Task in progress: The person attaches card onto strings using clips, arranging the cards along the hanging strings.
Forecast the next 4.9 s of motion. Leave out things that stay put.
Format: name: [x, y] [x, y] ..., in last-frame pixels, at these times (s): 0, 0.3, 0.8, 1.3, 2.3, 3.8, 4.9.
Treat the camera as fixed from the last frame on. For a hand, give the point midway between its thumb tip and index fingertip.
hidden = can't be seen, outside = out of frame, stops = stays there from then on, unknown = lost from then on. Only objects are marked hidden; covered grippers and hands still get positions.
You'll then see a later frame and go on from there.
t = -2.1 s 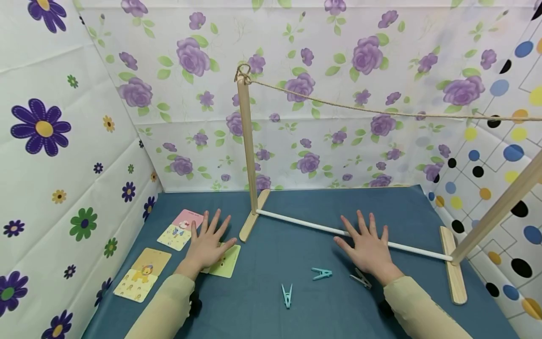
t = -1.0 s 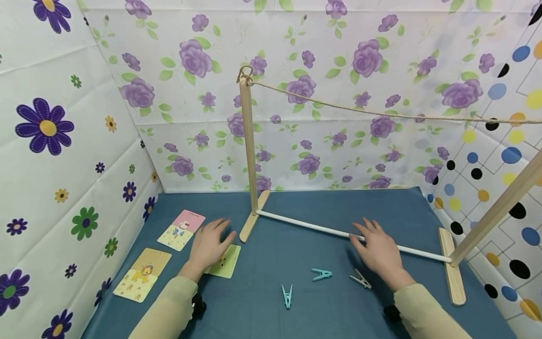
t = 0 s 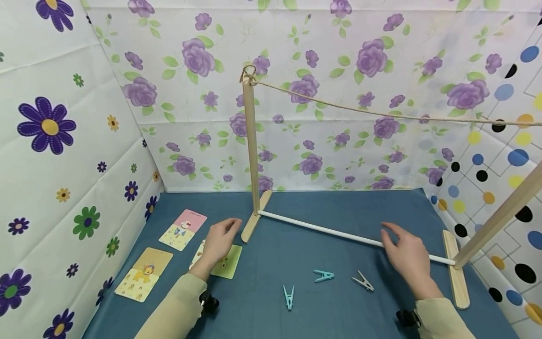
left hand: [239, 219] [244, 216] [246, 209] [246, 200] [245, 181] [253, 176] [252, 178]
right hand: [376, 225] [387, 224] [410, 223] [429, 224] [483, 222] [480, 224] [475, 224]

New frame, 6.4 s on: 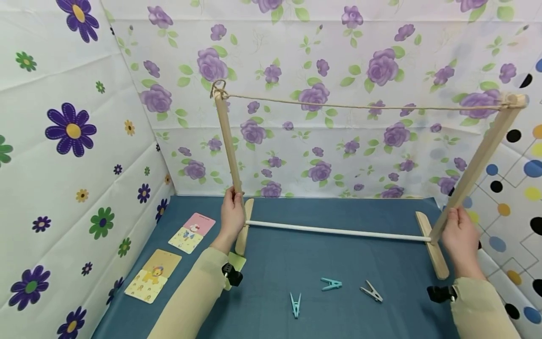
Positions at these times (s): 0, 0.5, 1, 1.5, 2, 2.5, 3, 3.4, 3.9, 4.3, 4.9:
wooden rack with string and white crossbar: [335, 231] [331, 227] [329, 225] stops
left hand: [237, 188] [233, 189] [232, 190] [230, 190] [231, 188] [229, 189] [227, 194] [218, 214] [218, 235] [221, 249] [223, 261]
right hand: [446, 206] [435, 200] [429, 195] [427, 193] [427, 194] [428, 195] [428, 198] [428, 208] [405, 223] [376, 246] [363, 274]

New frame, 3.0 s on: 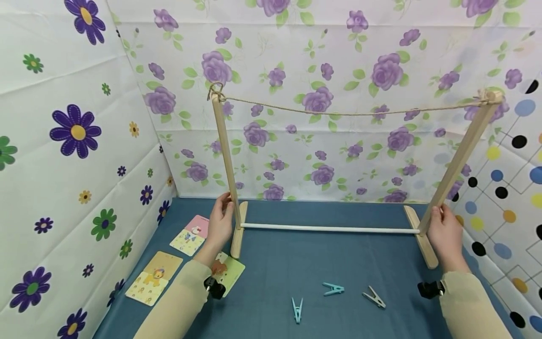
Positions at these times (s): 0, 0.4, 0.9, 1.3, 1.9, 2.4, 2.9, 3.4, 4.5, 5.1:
left hand: [229, 196] [221, 216] [220, 238] [223, 251] [225, 264] [225, 269] stops
right hand: [432, 203] [433, 213] [409, 228] [379, 251] [366, 279] [364, 290] stops

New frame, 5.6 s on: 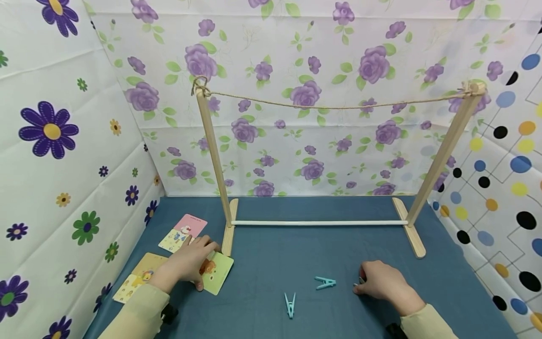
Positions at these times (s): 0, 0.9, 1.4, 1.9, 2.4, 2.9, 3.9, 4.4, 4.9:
green card with bear picture: [209, 270] [206, 269] [203, 268] [202, 266] [201, 264] [206, 256] [221, 246] [225, 247] [230, 247]
gray clothespin: [360, 282] [360, 277] [361, 274] [358, 271] [357, 267] [357, 267] [355, 263] [352, 257] [353, 251]
left hand: [210, 267] [208, 258] [207, 252] [205, 251] [201, 250] [200, 247] [209, 241] [213, 244] [219, 244]
right hand: [353, 283] [351, 279] [350, 275] [346, 271] [346, 266] [346, 268] [347, 260] [345, 254] [346, 248]

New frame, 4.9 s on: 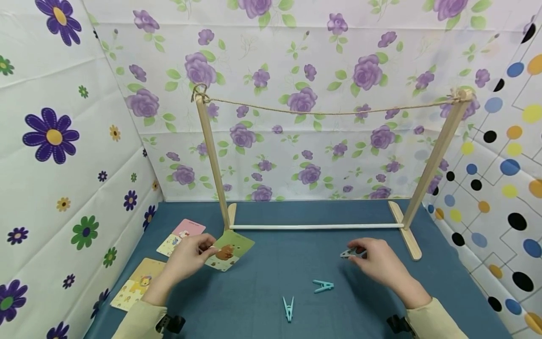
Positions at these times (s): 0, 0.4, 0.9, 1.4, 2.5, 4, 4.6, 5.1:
green card with bear picture: [229, 250] [234, 250] [239, 246] [244, 244] [252, 238] [256, 221] [260, 207] [266, 194]
gray clothespin: [350, 253] [348, 247] [347, 239] [342, 232] [340, 210] [338, 185] [331, 174] [322, 161]
left hand: [217, 248] [223, 246] [226, 244] [231, 242] [239, 235] [241, 221] [246, 207] [251, 193]
right hand: [343, 251] [343, 244] [343, 236] [341, 230] [340, 208] [339, 183] [333, 172] [324, 158]

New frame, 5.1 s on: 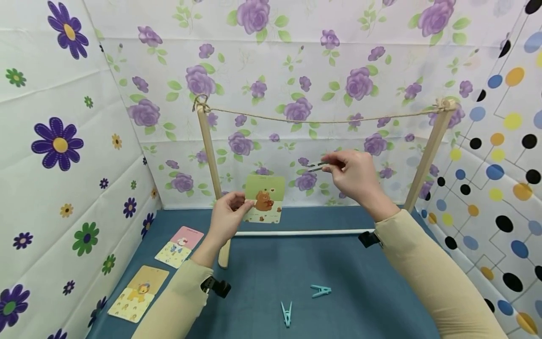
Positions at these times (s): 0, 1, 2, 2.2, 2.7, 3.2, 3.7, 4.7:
green card with bear picture: [264, 199] [263, 182] [260, 164] [260, 162] [259, 159] [260, 153] stops
gray clothespin: [318, 167] [305, 152] [297, 133] [294, 128] [285, 121] [284, 114] [280, 111] [276, 118]
left hand: [250, 199] [249, 182] [245, 167] [245, 164] [245, 162] [245, 156] stops
right hand: [319, 164] [307, 150] [299, 130] [296, 124] [288, 118] [287, 111] [283, 109] [278, 115]

